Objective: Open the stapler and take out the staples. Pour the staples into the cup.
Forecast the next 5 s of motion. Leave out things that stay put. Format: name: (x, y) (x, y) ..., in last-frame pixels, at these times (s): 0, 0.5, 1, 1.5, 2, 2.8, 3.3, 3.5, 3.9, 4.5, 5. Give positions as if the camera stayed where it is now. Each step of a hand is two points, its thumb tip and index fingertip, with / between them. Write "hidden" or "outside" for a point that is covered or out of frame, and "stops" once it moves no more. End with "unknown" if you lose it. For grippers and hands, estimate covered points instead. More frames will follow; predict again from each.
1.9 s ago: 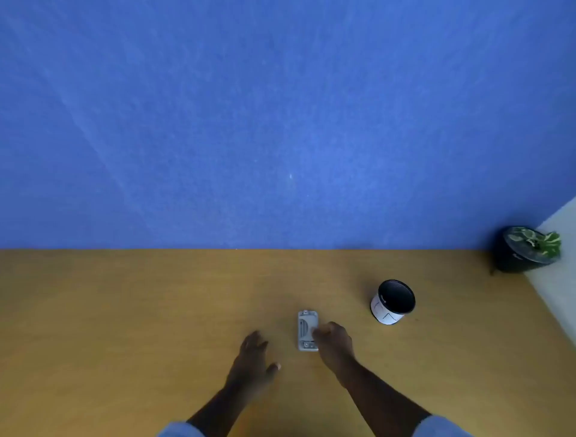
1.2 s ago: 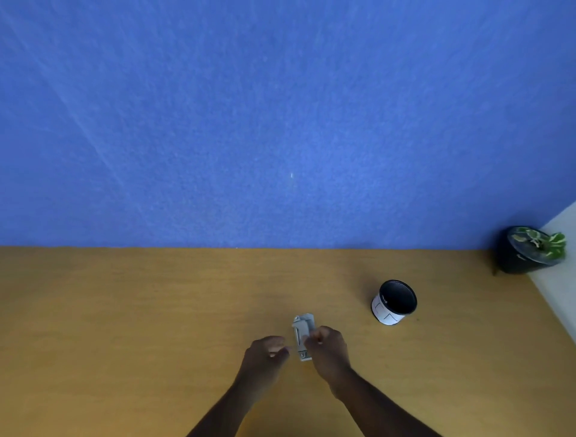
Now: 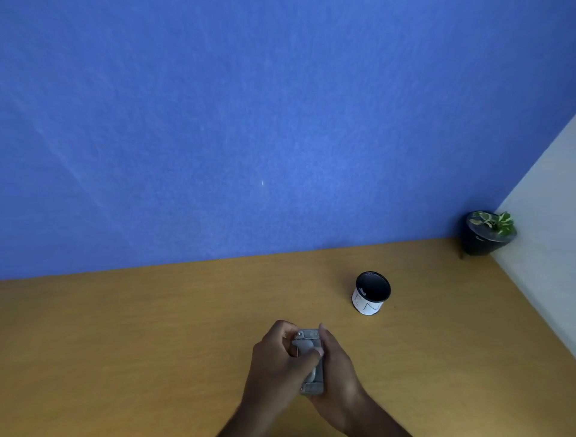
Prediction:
grey metal hole punch (stapler): (309, 360) (315, 364) (309, 348) (276, 340) (263, 346) (260, 345) (259, 332) stops
translucent plastic tray: hidden hidden (321, 365) (324, 353) (336, 349) (338, 349) (337, 344) (341, 342) (352, 327) (374, 271) (375, 272)
small white paper bits: hidden hidden hidden (325, 351) (338, 349) (341, 349) (340, 343) (343, 341) (351, 327) (372, 273) (374, 278)
left hand: (321, 351)/(308, 337) (326, 358)/(314, 339) (304, 334)/(299, 324) (265, 333)/(280, 325) (257, 334)/(261, 339) (254, 331)/(249, 331) (319, 304)/(323, 314) (331, 312)/(336, 320) (341, 306)/(341, 312) (361, 257)/(360, 263) (366, 260)/(367, 263)
right hand: (319, 326)/(284, 340) (328, 330)/(290, 344) (330, 324)/(290, 335) (335, 317)/(301, 335) (347, 315)/(314, 330) (349, 314)/(316, 330) (349, 310)/(317, 331) (353, 308)/(321, 326) (363, 305)/(334, 320) (402, 283)/(387, 288) (387, 288)/(382, 281)

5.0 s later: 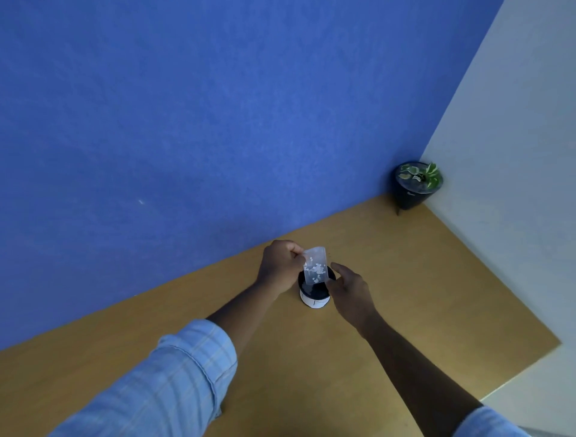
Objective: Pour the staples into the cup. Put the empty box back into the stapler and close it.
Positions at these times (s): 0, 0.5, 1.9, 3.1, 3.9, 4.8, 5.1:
grey metal hole punch (stapler): (177, 422) (177, 422) (177, 422) (177, 422) (177, 422) (182, 416) (185, 413)
translucent plastic tray: (315, 267) (319, 272) (317, 280) (291, 341) (271, 378) (270, 379) (277, 368)
small white paper bits: (317, 269) (317, 282) (312, 289) stops
left hand: (302, 256)/(304, 258) (307, 264)/(308, 266) (302, 276)/(302, 277) (270, 326)/(270, 320) (199, 374)/(193, 354) (221, 428)/(199, 367) (226, 424)/(201, 363)
right hand: (331, 281)/(324, 275) (333, 286)/(322, 271) (328, 292)/(325, 272) (295, 313)/(269, 332) (261, 374)/(253, 362) (260, 371)/(251, 365) (279, 338)/(255, 357)

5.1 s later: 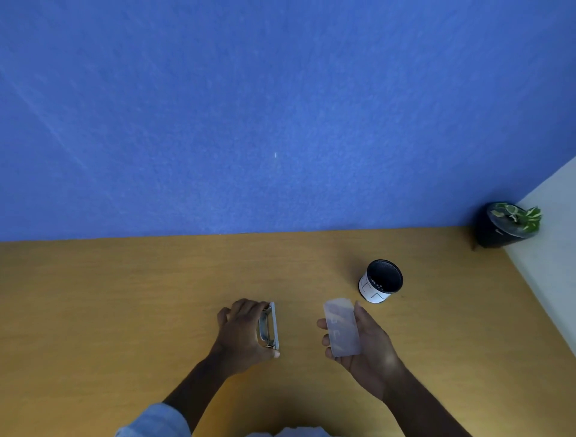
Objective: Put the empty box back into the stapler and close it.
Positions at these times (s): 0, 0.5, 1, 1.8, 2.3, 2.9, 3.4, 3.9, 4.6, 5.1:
grey metal hole punch (stapler): (269, 326) (321, 323) (335, 332) (332, 339) (309, 336) (313, 328) (324, 359) (309, 348) (317, 320) (317, 312)
left hand: (282, 357)/(268, 304) (324, 355)/(314, 297) (331, 358)/(322, 307) (306, 306)/(306, 305) (287, 318)/(292, 317) (304, 343)/(310, 324) (310, 365)/(318, 353) (300, 366)/(305, 350) (270, 351)/(257, 312) (263, 356)/(255, 312)
right hand: (352, 304)/(324, 312) (341, 307)/(312, 310) (339, 308)/(314, 309) (329, 316)/(315, 313) (320, 335)/(306, 339) (324, 337)/(315, 337) (329, 322)/(317, 327) (329, 320)/(327, 326) (325, 320)/(320, 319) (324, 315)/(320, 312)

